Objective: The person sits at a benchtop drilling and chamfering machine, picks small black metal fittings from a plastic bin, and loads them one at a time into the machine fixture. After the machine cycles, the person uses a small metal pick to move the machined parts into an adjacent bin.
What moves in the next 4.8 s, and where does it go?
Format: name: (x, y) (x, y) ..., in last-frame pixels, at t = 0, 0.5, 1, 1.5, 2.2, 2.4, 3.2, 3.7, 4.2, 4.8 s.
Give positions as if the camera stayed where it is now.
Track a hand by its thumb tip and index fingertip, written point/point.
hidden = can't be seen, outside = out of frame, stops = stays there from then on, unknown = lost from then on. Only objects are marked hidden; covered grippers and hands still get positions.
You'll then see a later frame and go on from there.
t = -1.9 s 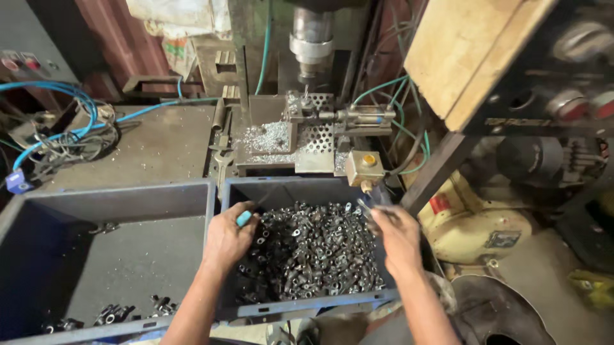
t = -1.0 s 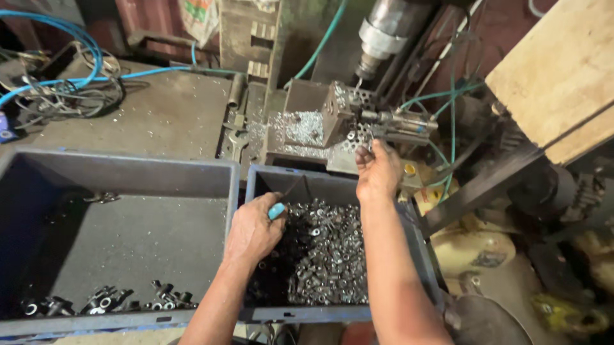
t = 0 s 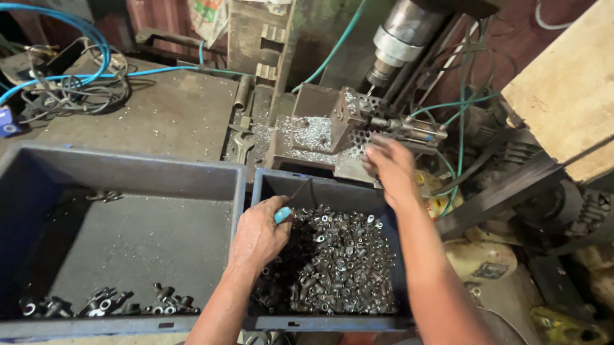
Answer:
blue-handled metal pick: (285, 212) (274, 218) (241, 205) (60, 196) (77, 201) (81, 205) (327, 284) (275, 285) (285, 282) (246, 324)
small black metal fitting: (106, 196) (106, 196) (106, 196) (106, 196) (103, 206) (141, 220) (351, 299) (358, 302) (371, 277) (369, 281)
left hand: (288, 214)/(287, 199) (282, 223)/(278, 204) (259, 205)/(252, 191) (71, 208)/(76, 197) (89, 213)/(89, 210) (112, 214)/(100, 212) (345, 308)/(342, 287) (282, 302)/(271, 239) (284, 293)/(286, 252) (261, 311)/(252, 284)
right hand: (370, 150)/(372, 137) (411, 197)/(426, 171) (346, 299)/(376, 254) (346, 292)/(363, 260) (343, 298)/(351, 272) (343, 301)/(361, 261) (351, 316)/(353, 284) (360, 310)/(359, 285) (365, 286)/(367, 270) (365, 289)/(367, 273)

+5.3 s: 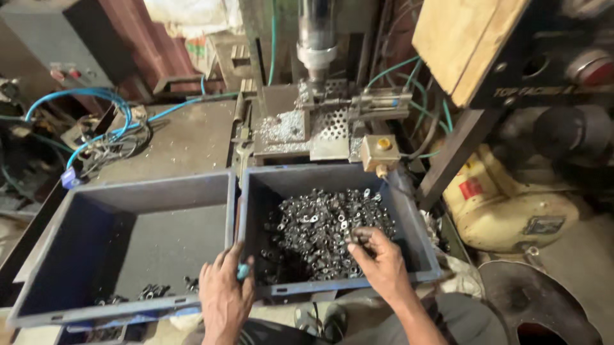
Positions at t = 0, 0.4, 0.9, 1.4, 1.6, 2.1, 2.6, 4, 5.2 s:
blue-handled metal pick: (243, 269) (285, 156) (318, 107) (268, 206) (263, 203) (266, 199) (267, 199) (267, 205) (374, 249)
small black metal fitting: (354, 239) (352, 229) (347, 233) (352, 236) (343, 200) (326, 109) (318, 101) stops
left hand: (250, 261)/(241, 240) (290, 156)/(287, 147) (309, 119)/(303, 117) (275, 204)/(274, 194) (271, 201)/(270, 190) (269, 198)/(269, 186) (269, 198)/(269, 185) (281, 203)/(275, 195) (222, 297)/(190, 279)
right hand: (352, 247)/(354, 234) (354, 243)/(356, 229) (352, 241)/(351, 237) (357, 239)/(354, 236) (358, 199)/(354, 200) (340, 105)/(342, 106) (332, 111)/(333, 106) (354, 256)/(361, 235) (366, 266)/(367, 240)

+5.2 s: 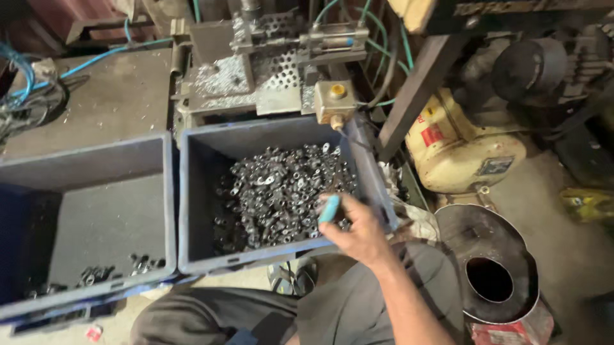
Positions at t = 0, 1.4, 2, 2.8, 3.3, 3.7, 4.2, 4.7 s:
blue-handled metal pick: (331, 206) (344, 323) (339, 325) (328, 333) (332, 328) (334, 324) (329, 325) (367, 297)
left hand: (167, 275)/(131, 259) outside/(190, 253) outside/(185, 255) outside/(185, 254) outside/(180, 249) outside/(187, 256) outside/(189, 254) (205, 321)/(199, 255)
right hand: (324, 223)/(324, 197) (351, 341)/(332, 307) (343, 338)/(326, 307) outside/(319, 318) (336, 341)/(322, 310) (337, 334)/(325, 305) (333, 336)/(319, 307) (367, 309)/(356, 276)

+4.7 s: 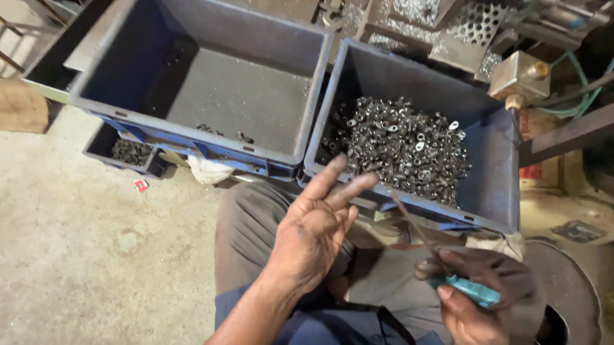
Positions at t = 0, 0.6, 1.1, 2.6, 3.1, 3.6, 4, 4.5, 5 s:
blue-handled metal pick: (451, 279) (334, 205) (110, 89) (153, 82) (161, 79) (146, 76) (321, 154) (354, 152) (345, 143)
small black metal fitting: hidden hidden hidden (254, 133) (245, 187) (414, 168) (425, 165) (415, 160) (411, 154)
left hand: (337, 220)/(342, 162) (340, 236)/(330, 175) (145, 91)/(122, 87) (168, 91)/(151, 70) (171, 93)/(162, 82) (159, 89)/(148, 82) (320, 167)/(323, 149) (348, 165)/(352, 151) (339, 160)/(344, 114)
right hand: (447, 289)/(447, 256) (327, 199)/(330, 158) (295, 124)/(286, 110) (254, 143)/(259, 132) (263, 186)/(247, 180) (408, 180)/(411, 158) (419, 165)/(433, 159) (408, 164)/(423, 153) (402, 158)/(422, 144)

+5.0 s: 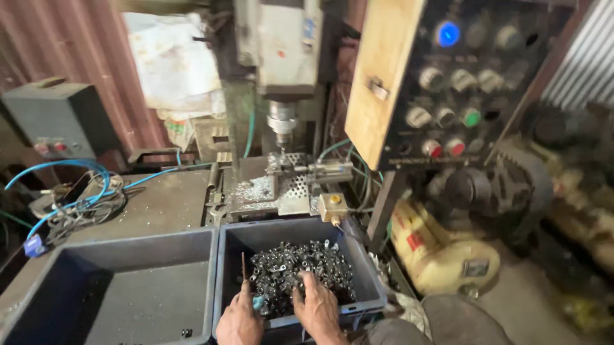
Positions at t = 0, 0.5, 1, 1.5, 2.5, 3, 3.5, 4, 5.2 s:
blue-handled metal pick: (253, 297) (245, 315) (244, 310) (276, 179) (285, 173) (231, 261) (251, 281) (252, 278) (253, 276)
small black metal fitting: (298, 282) (309, 287) (340, 274) (340, 275) (336, 275) (338, 276) (313, 229) (292, 178) (291, 171)
left hand: (254, 314)/(244, 276) (249, 312)/(245, 292) (253, 306)/(250, 293) (268, 185)/(271, 177) (279, 179)/(278, 173) (245, 263)/(241, 257) (252, 282)/(252, 270) stops
right hand: (295, 288)/(302, 271) (298, 301)/(301, 286) (333, 286)/(332, 282) (338, 289)/(340, 284) (339, 290)/(339, 286) (343, 293)/(343, 290) (327, 241)/(324, 237) (298, 179)/(299, 179) (298, 169)/(299, 171)

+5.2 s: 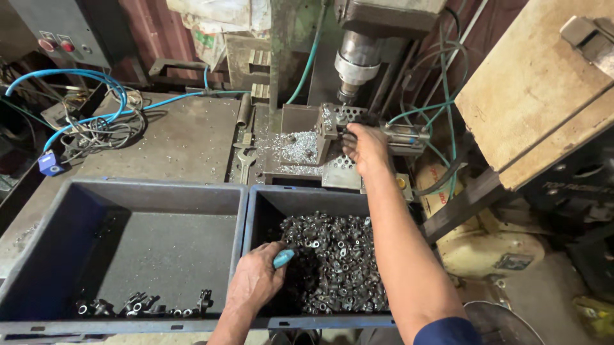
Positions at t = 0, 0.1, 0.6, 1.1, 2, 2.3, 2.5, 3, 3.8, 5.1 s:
blue-handled metal pick: (284, 257) (284, 257) (286, 256) (284, 256) (280, 255) (277, 252) (229, 241) (211, 246) (186, 253) (233, 280)
small black metal fitting: hidden hidden hidden hidden hidden hidden hidden hidden (199, 275) (404, 269)
left hand: (283, 260)/(285, 246) (283, 259)/(284, 245) (283, 261)/(285, 244) (283, 261)/(285, 245) (279, 262)/(282, 244) (276, 257)/(280, 243) (236, 244)/(236, 236) (198, 286)/(198, 281) (197, 266)/(190, 252) (266, 272)/(269, 270)
right hand: (351, 127)/(352, 129) (350, 126)/(353, 128) (359, 129)/(360, 130) (355, 145)/(355, 137) (382, 222)/(372, 202) (362, 264)/(357, 253) (346, 287)/(349, 273) (342, 288)/(347, 274) (347, 285)/(353, 261) (402, 274)/(404, 265)

